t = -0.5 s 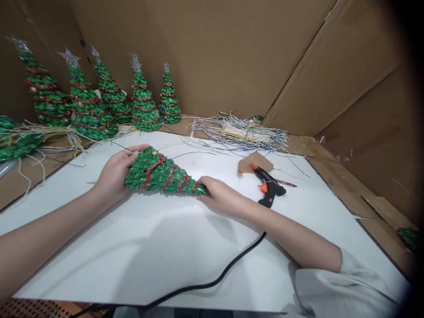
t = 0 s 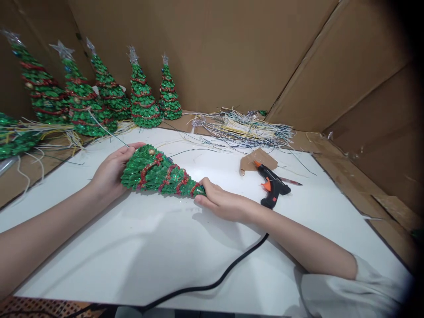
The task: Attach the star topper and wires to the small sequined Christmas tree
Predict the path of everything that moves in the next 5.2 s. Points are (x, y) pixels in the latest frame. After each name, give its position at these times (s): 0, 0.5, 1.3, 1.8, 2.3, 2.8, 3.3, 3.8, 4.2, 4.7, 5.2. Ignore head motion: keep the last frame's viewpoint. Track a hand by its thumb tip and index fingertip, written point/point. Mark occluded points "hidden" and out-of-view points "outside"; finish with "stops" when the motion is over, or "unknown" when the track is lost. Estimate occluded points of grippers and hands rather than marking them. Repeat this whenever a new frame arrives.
small sequined Christmas tree: (158, 174) (155, 177) (155, 177) (155, 178) (154, 178) (154, 178) (155, 179) (156, 178) (155, 176) (160, 161) (204, 168)
thin green and white wires: (111, 133) (110, 134) (109, 136) (107, 137) (105, 138) (102, 139) (102, 139) (101, 136) (99, 134) (52, 122) (148, 171)
left hand: (140, 152)/(145, 146) (138, 149)/(143, 148) (138, 151)/(141, 149) (138, 154)/(141, 151) (133, 155)/(137, 152) (131, 156)/(133, 152) (129, 154)/(133, 152) (129, 151)/(133, 151) (127, 151)/(131, 150) (83, 126)/(96, 134) (158, 177)/(164, 178)
right hand: (196, 197)/(205, 197) (199, 197)/(202, 196) (197, 197)/(205, 195) (197, 197)/(204, 195) (196, 197)/(205, 195) (196, 198)/(204, 194) (197, 201)/(202, 195) (197, 200)/(203, 195) (197, 198)/(203, 194) (203, 164)/(202, 169) (225, 125)/(228, 133)

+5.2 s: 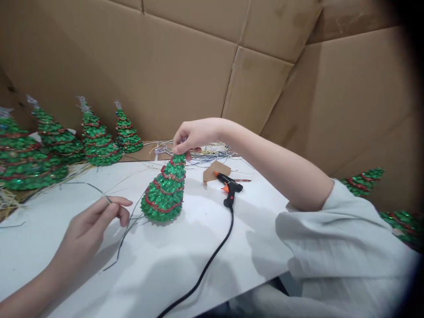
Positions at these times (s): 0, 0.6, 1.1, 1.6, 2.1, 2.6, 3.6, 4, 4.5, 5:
small sequined Christmas tree: (166, 190) (170, 193) (173, 196) (177, 200) stops
long flat craft knife with reddish handle: (242, 180) (242, 180) (242, 180) (236, 179) (256, 157) (183, 189) (188, 176) (187, 180) (190, 192) (192, 184)
thin green and white wires: (114, 207) (136, 218) (128, 235) (140, 241) (140, 246) (158, 247) (161, 243) stops
left hand: (126, 209)/(132, 209) (159, 208)/(156, 189) (165, 210)/(161, 193) (171, 218)/(161, 202) (171, 216)/(167, 196) (178, 216)/(165, 202) stops
right hand: (174, 155)/(179, 159) (212, 149)/(211, 146) (242, 180)/(243, 180) (242, 179)/(243, 180) (263, 160)/(264, 161) (201, 194)/(195, 191) (193, 184)/(188, 182) (192, 187)/(185, 187) (191, 194)/(184, 197) (191, 188)/(189, 193)

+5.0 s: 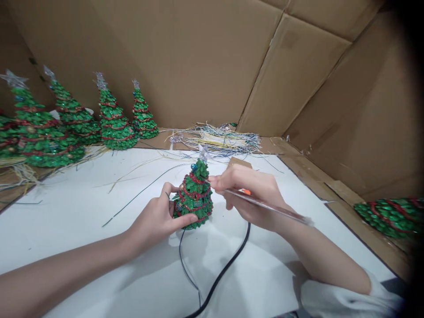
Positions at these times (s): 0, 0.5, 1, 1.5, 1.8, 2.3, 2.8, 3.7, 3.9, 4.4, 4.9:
long flat craft knife with reddish handle: (260, 203) (266, 205) (253, 232) (259, 207) (270, 199) (251, 239) (240, 245) (240, 247) (237, 246) (236, 247) (234, 250)
left hand: (196, 214)/(179, 197) (196, 215)/(178, 198) (196, 215)/(179, 198) (194, 216)/(180, 196) (190, 214)/(179, 196) (190, 212)/(182, 188) (190, 214)/(182, 191) (191, 214)/(183, 192) stops
right hand: (221, 190)/(218, 197) (220, 191)/(215, 190) (211, 207)/(206, 199) (218, 196)/(214, 192) (230, 187)/(224, 187) (218, 210)/(211, 208) (213, 210)/(207, 209) (214, 212)/(208, 215) stops

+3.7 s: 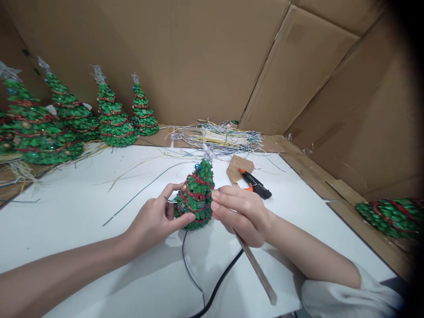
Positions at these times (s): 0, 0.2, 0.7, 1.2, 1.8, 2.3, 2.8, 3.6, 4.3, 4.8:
long flat craft knife with reddish handle: (246, 250) (243, 249) (241, 249) (240, 253) (241, 253) (247, 253) (274, 195) (247, 169) (303, 214) (235, 222)
right hand: (218, 213)/(212, 216) (217, 213)/(211, 213) (215, 214)/(209, 211) (215, 214)/(210, 214) (213, 214)/(211, 215) (216, 212)/(208, 211) (225, 186)/(223, 187) (232, 165)/(229, 174) (268, 195)/(236, 189) (215, 188)/(210, 184)

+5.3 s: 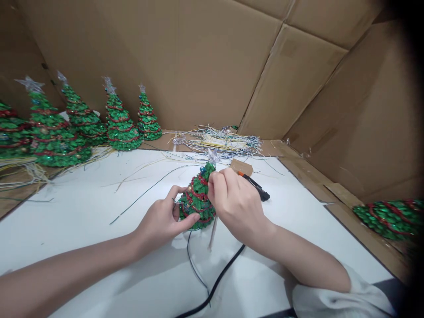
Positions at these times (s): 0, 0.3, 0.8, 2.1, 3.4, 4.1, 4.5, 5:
long flat craft knife with reddish handle: (215, 225) (240, 224) (247, 240) (234, 230) (242, 226) (258, 177) (248, 219) (246, 211)
left hand: (195, 215)/(187, 196) (196, 215)/(187, 195) (201, 204)/(188, 163) (211, 190)/(206, 176) (210, 191)/(207, 176) (211, 190)/(206, 178) (209, 191)/(207, 174) (209, 189)/(207, 174)
right hand: (214, 181)/(214, 188) (224, 194)/(219, 195) (218, 220)/(218, 212) (216, 189)/(208, 193) (216, 189)/(215, 197) (216, 177)/(222, 184) (214, 188)/(216, 197) (215, 185)/(214, 194)

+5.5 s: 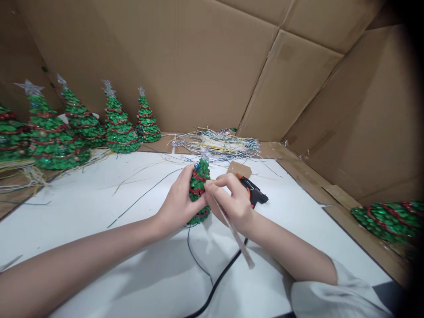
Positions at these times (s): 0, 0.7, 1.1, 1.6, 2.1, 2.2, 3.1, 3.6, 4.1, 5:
long flat craft knife with reddish handle: (232, 227) (222, 231) (236, 220) (250, 192) (244, 181) (243, 179) (248, 199) (246, 183) (247, 194) (249, 200)
right hand: (210, 191)/(204, 193) (208, 191)/(202, 196) (209, 189)/(211, 199) (210, 180)/(217, 185) (210, 176)/(217, 180) (210, 175)/(217, 180) (209, 183)/(213, 189) (210, 178)/(217, 182) (210, 181)/(213, 184) (211, 184)/(213, 188)

